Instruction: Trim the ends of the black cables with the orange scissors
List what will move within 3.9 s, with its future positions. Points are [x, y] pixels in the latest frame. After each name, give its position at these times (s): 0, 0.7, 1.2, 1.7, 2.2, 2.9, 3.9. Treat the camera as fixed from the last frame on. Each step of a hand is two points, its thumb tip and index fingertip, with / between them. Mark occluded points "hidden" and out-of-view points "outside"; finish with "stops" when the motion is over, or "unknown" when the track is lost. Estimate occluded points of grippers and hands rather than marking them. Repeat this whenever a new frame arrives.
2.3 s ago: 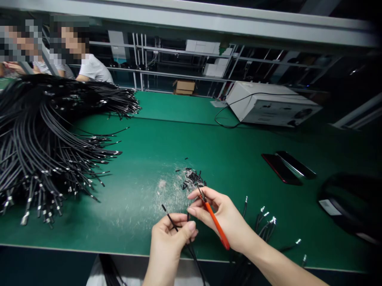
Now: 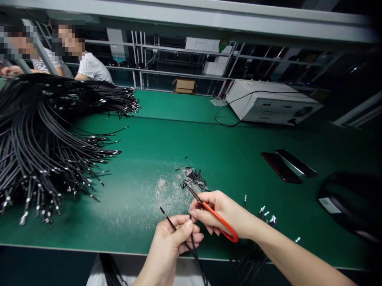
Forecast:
orange-handled scissors: [211, 211] [233, 201] [204, 198] [201, 194] [199, 222] [207, 216] [206, 213]
black cable: [194, 245] [226, 231] hidden hidden hidden hidden hidden
right hand: [191, 213]/[193, 215] [223, 188]/[228, 187] [184, 186]/[190, 192] [192, 179]/[200, 187] [187, 203]/[193, 215] [193, 217]/[204, 212] [204, 205]/[207, 212]

